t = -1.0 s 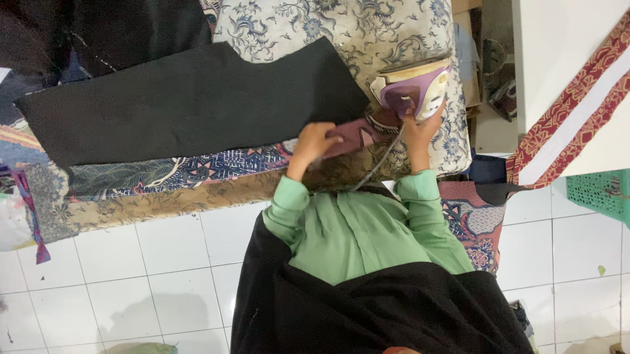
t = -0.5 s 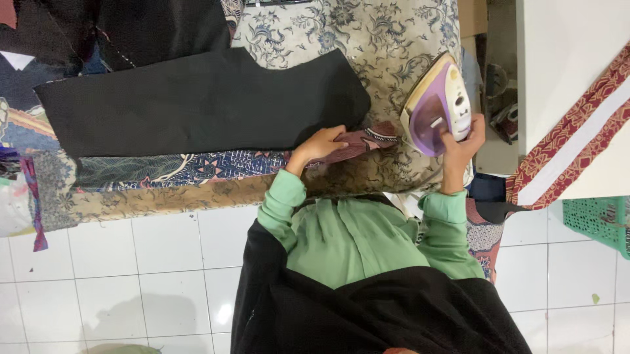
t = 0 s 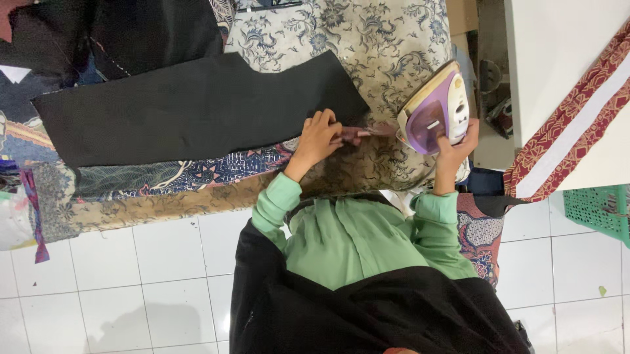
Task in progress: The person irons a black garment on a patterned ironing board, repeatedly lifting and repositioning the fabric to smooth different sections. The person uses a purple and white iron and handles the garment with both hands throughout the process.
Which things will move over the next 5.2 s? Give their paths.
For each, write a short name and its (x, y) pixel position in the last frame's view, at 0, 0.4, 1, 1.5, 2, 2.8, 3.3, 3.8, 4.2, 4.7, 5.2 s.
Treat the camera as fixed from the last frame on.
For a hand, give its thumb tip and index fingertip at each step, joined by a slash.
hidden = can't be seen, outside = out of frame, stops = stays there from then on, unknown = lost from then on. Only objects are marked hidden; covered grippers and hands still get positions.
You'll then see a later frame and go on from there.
purple and white iron: (435, 110) (437, 113) (382, 143) (373, 153) (402, 175) (414, 175) (392, 179) (359, 182) (352, 183) (354, 194) (358, 193)
navy and pink batik fabric piece: (244, 164) (244, 163) (238, 173) (238, 173) (240, 175) (245, 180) (243, 178) (234, 175) stops
left hand: (341, 146)/(338, 133) (338, 139)/(326, 127) (308, 158)/(299, 150) (301, 153)/(298, 152) (328, 156)/(322, 151) (338, 161)/(335, 151) (339, 154)/(336, 147) (289, 161)/(287, 150) (298, 165)/(299, 150) (309, 169)/(316, 159) (312, 154)/(318, 138)
right hand: (442, 131)/(456, 123) (440, 133)/(456, 127) (369, 151)/(361, 129) (361, 169)/(350, 145) (399, 197)/(386, 168) (401, 191)/(397, 161) (383, 195)/(375, 166) (351, 203)/(343, 172) (345, 204)/(340, 172) (348, 216)/(339, 182) (350, 211)/(346, 178)

